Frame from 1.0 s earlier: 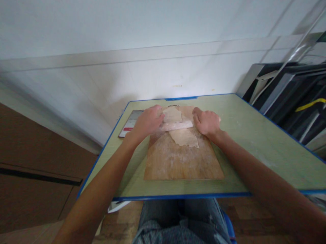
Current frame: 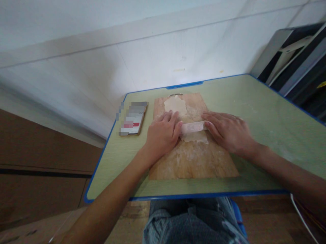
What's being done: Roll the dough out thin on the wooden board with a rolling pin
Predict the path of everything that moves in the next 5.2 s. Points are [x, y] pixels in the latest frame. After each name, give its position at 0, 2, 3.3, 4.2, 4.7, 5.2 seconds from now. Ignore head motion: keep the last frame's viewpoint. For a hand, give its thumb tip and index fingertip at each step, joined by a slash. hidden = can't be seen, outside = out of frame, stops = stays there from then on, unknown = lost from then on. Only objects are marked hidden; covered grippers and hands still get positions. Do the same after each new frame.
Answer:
wooden rolling pin: [196, 127] [203, 125] [203, 135] stops
left hand: [181, 122]/[178, 114] [185, 135]/[179, 119] [193, 147]/[177, 133] [195, 150]/[178, 123] [194, 145]/[177, 123] [192, 140]/[177, 118]
right hand: [206, 123]/[202, 121] [207, 137]/[207, 141] [220, 127]/[212, 121] [215, 127]/[207, 119] stops

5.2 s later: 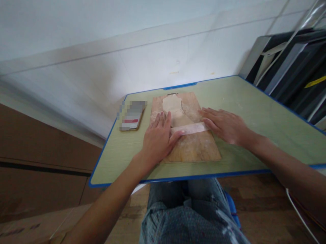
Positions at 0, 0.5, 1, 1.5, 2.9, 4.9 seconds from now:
wooden rolling pin: [193, 128] [191, 124] [195, 135] [184, 117] [187, 128] [185, 135]
flat sheet of dough: [178, 117] [178, 117] [178, 117] [178, 117] [178, 117] [173, 110]
left hand: [183, 131]/[170, 114] [179, 119]/[168, 107] [186, 148]/[174, 124] [166, 111]/[168, 105] [174, 116]/[170, 106] [164, 117]/[167, 116]
right hand: [204, 121]/[198, 113] [202, 115]/[197, 110] [209, 140]/[202, 121] [189, 107]/[186, 106] [196, 135]/[196, 120] [197, 136]/[198, 132]

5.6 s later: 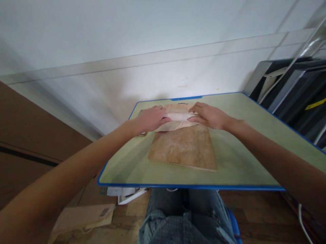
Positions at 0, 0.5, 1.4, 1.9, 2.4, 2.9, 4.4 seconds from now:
left hand: [171, 121]/[165, 118] [174, 109]/[172, 110] [173, 113]/[170, 112] [172, 113]/[169, 111] [172, 114]/[168, 112] [172, 112]/[168, 115] [172, 107]/[167, 112]
right hand: [189, 120]/[188, 115] [187, 110]/[182, 109] [192, 113]/[188, 109] [193, 114]/[188, 109] [193, 115]/[189, 110] [193, 114]/[189, 110] [191, 111]/[188, 111]

